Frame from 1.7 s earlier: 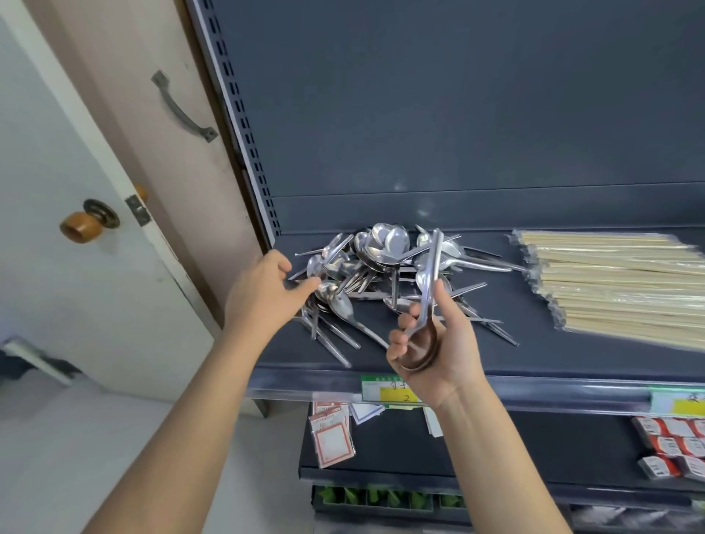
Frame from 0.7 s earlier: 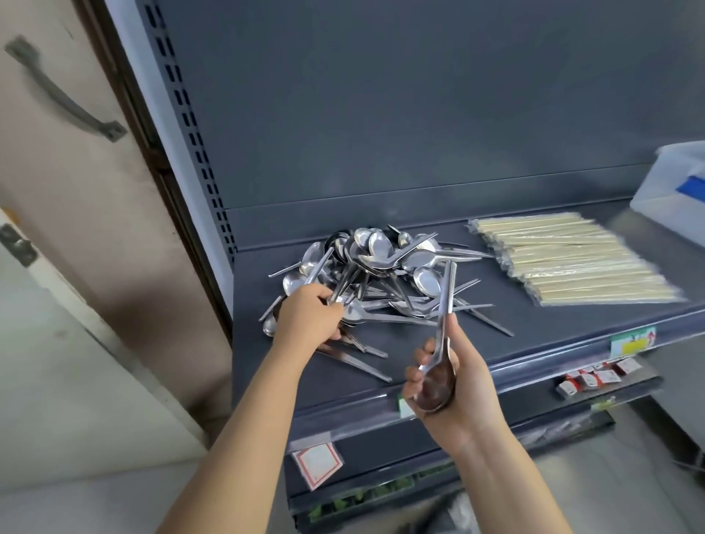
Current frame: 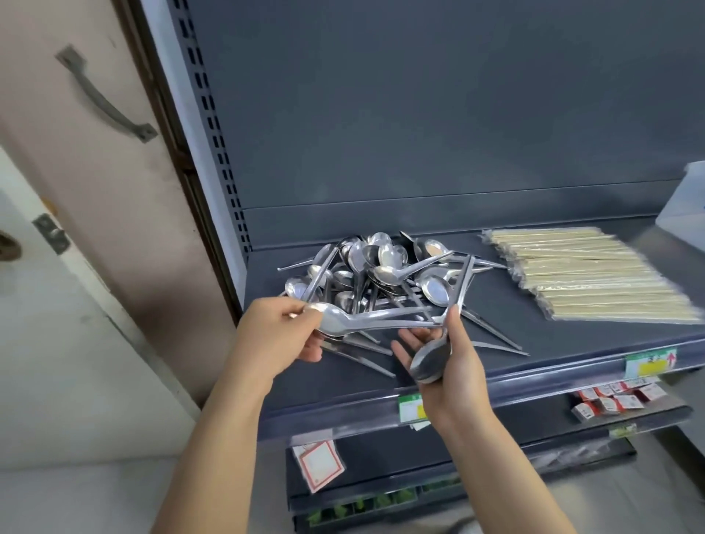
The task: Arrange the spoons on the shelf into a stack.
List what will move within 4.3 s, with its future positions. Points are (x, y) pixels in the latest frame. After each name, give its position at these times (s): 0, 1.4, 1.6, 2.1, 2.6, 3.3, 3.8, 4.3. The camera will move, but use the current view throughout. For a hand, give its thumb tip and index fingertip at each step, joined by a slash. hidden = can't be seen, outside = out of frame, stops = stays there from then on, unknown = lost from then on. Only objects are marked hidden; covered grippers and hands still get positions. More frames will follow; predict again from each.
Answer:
stack of metal spoons: (445, 334) (437, 342) (432, 333) (415, 341) (403, 360) (410, 344) (394, 354) (399, 351)
metal spoon: (358, 322) (435, 336) (416, 334) hidden hidden hidden hidden hidden
metal spoon: hidden (312, 342) (312, 342) (312, 342) (322, 344) (387, 348) (390, 345) hidden
left hand: (307, 320)/(322, 331) (435, 374)/(412, 328) (428, 371)/(407, 328) (391, 357)/(384, 300) (294, 328)/(302, 322) (370, 349)/(386, 331) (357, 329)/(354, 310) (331, 331)/(329, 312)
right hand: (447, 305)/(420, 317) (459, 311)/(425, 309) (438, 314)/(409, 312) (432, 303)/(410, 342) (410, 319)/(393, 357) (419, 325)/(383, 323) (416, 324)/(371, 335) (402, 318)/(388, 348)

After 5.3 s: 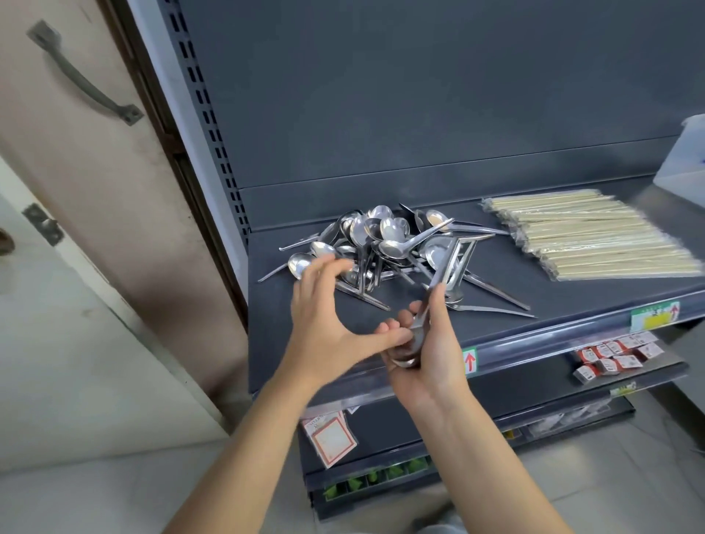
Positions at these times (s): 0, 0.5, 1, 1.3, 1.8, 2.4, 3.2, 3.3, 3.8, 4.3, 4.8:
stack of metal spoons: (424, 317) (439, 312) (436, 303) (477, 298) (554, 310) (552, 298) (553, 281) (554, 281) (538, 264) (527, 261) (529, 269)
metal spoon: (314, 272) (327, 280) (420, 309) (480, 292) hidden hidden hidden hidden hidden hidden hidden
metal spoon: (456, 284) (456, 284) (456, 284) (456, 284) (460, 281) (538, 286) hidden hidden hidden hidden hidden
metal spoon: (455, 271) (455, 271) (455, 271) (455, 271) (455, 271) (455, 271) (455, 271) (459, 276) (522, 273) hidden hidden
left hand: (409, 334)/(364, 264) (294, 264)/(304, 260) (374, 312)/(369, 314) (448, 305)/(433, 315) (442, 287)/(431, 285) (514, 309)/(546, 284) (460, 258)/(450, 238) (455, 256)/(456, 254) (502, 277)/(515, 270) (540, 280)/(506, 274) (394, 252)/(386, 249)
right hand: (439, 280)/(412, 305) (443, 278)/(428, 305) (451, 279)/(415, 286) (499, 273)/(466, 288) (561, 278)/(545, 298) (560, 283)/(534, 282) (537, 254)/(544, 277) (536, 258)/(545, 279) (548, 243)/(524, 256) (534, 241)/(515, 265) (539, 243)/(522, 264)

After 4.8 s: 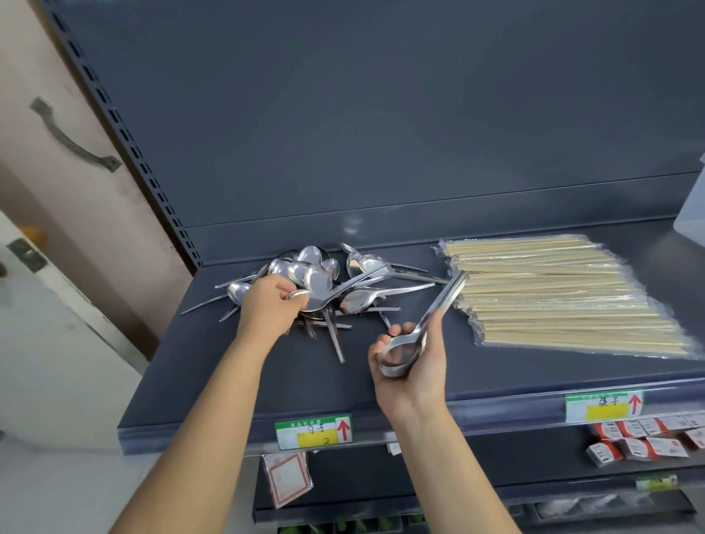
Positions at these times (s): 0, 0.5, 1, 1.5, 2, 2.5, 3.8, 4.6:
stack of metal spoons: (419, 333) (417, 331) (416, 333) (421, 333) (419, 335) (416, 332) (436, 340) (444, 338)
metal spoon: (327, 296) (312, 307) (311, 301) (415, 335) hidden hidden hidden hidden
metal spoon: (325, 307) (325, 307) (325, 307) (325, 307) (338, 318) (367, 307) hidden hidden
metal spoon: hidden hidden hidden hidden (342, 307) hidden (340, 322) (426, 340)
left hand: (304, 298)/(296, 294) (274, 307)/(288, 301) (273, 297)/(288, 296) (398, 341)/(383, 357) (325, 283)/(323, 283) (330, 302)/(330, 313) (309, 320)/(317, 324) (422, 367)/(418, 346)
right hand: (437, 303)/(409, 327) (428, 303)/(406, 328) (428, 304)/(405, 328) (456, 312)/(406, 329) (424, 305)/(405, 329) (429, 302)/(402, 323) (444, 303)/(425, 331) (448, 307)/(415, 334)

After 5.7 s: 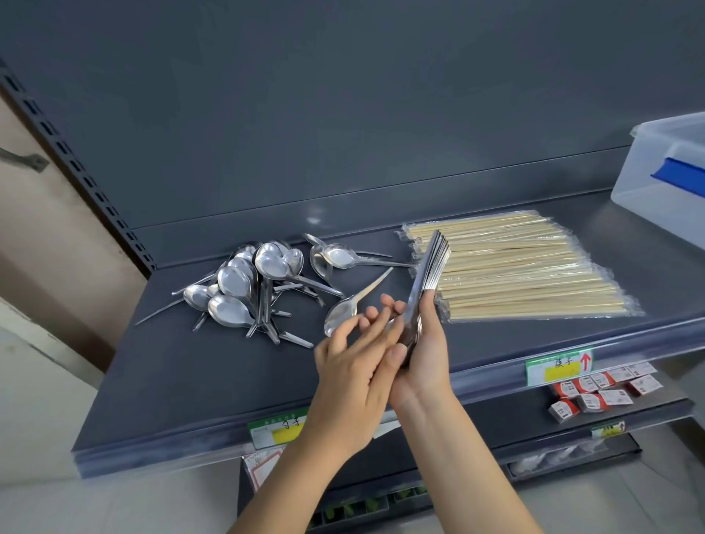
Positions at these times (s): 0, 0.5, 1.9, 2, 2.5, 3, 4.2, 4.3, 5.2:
stack of metal spoons: (416, 308) (414, 319) (272, 311) (266, 316) (266, 309) (270, 313) (282, 324) (280, 325) (287, 331)
metal spoon: (252, 320) (252, 320) (252, 320) (252, 320) (228, 317) (190, 325) hidden hidden hidden
metal spoon: hidden hidden hidden hidden hidden hidden (183, 311) (197, 310) (264, 324)
left hand: (405, 344)/(413, 308) (342, 308)/(337, 306) (228, 300)/(196, 268) (222, 297)/(194, 270) (209, 305)/(202, 316) (146, 295)/(136, 310) (207, 296)/(196, 284) (195, 298)/(182, 282) (239, 338)/(250, 322)
right hand: (428, 283)/(390, 302) (417, 287)/(403, 313) (275, 284)/(264, 306) (267, 288)/(257, 309) (265, 280)/(262, 289) (270, 286)/(266, 292) (279, 291)/(272, 314) (275, 293)/(274, 318) (282, 298)/(274, 308)

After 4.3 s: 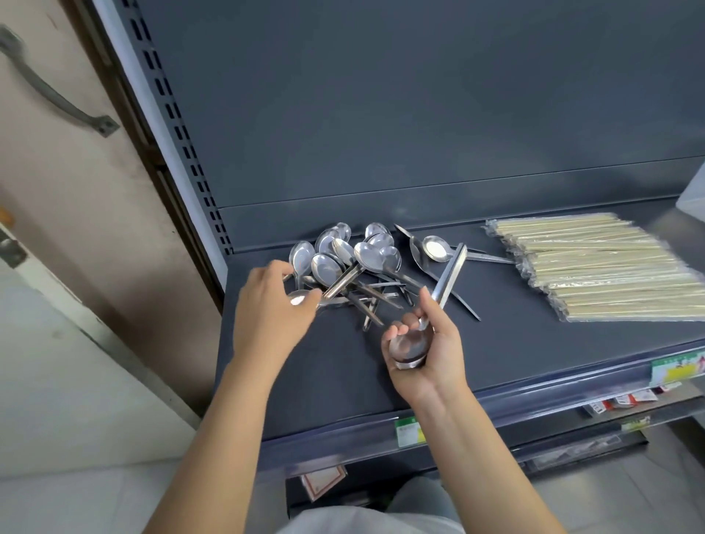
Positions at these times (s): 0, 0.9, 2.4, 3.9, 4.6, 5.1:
metal spoon: (319, 299) (412, 318) hidden hidden hidden hidden
metal spoon: (342, 286) (342, 286) (338, 286) (419, 311) hidden hidden
left hand: (317, 286)/(297, 268) (384, 331)/(387, 315) (320, 258)/(318, 261) (408, 334)/(410, 322) (352, 308)/(348, 296) (343, 293)/(333, 307)
right hand: (417, 285)/(422, 312) (432, 291)/(405, 301) (402, 307)/(405, 310) (427, 294)/(406, 309) (405, 296)/(399, 301) (403, 295)/(399, 301)

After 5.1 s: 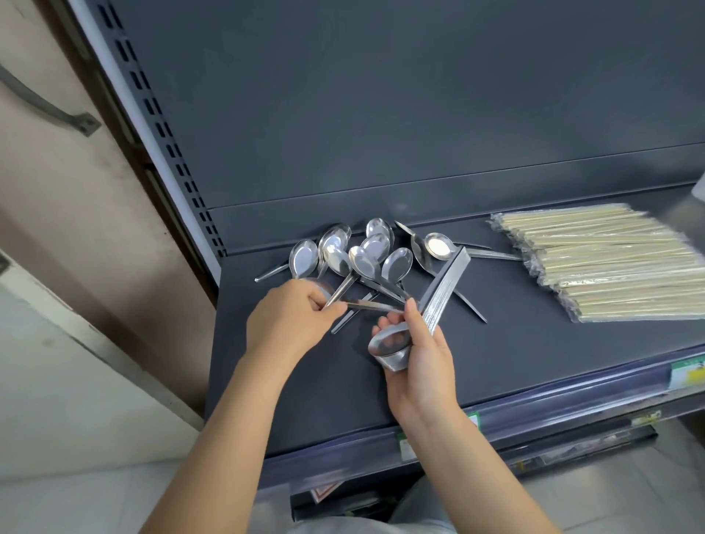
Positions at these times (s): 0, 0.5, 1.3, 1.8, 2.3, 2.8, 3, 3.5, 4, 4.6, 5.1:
stack of metal spoons: (419, 319) (421, 322) (424, 326) (434, 321) (431, 322) (425, 321) (426, 320) (425, 321) (423, 320) (429, 321) (434, 320)
metal spoon: (352, 277) (304, 286) (406, 274) (391, 285) stops
metal spoon: (378, 277) (378, 277) (378, 277) (401, 280) (428, 316) hidden hidden hidden hidden hidden hidden
metal spoon: (345, 302) (345, 302) (345, 302) (345, 302) (345, 302) (330, 318) (316, 312) (425, 319) hidden hidden hidden
metal spoon: hidden (354, 281) (354, 281) (354, 281) (354, 281) (354, 281) (354, 281) (354, 281) (349, 282) (344, 266) (426, 318)
left hand: (340, 297)/(330, 311) (273, 201)/(282, 214) (428, 240)/(429, 243) (368, 286)/(380, 273) (410, 335)/(411, 308) (301, 303)/(306, 296) (283, 303)/(289, 298) (408, 332)/(407, 314) (334, 266)/(327, 250) (308, 242)/(313, 246) (419, 327)/(406, 316)
right hand: (404, 299)/(399, 306) (419, 293)/(399, 305) (397, 316)/(401, 315) (433, 296)/(411, 306) (403, 309)/(407, 307) (395, 311)/(405, 307) (397, 310)/(402, 307) (408, 297)/(384, 303) (393, 313)/(405, 309) (409, 304)/(410, 310) (414, 296)/(391, 300)

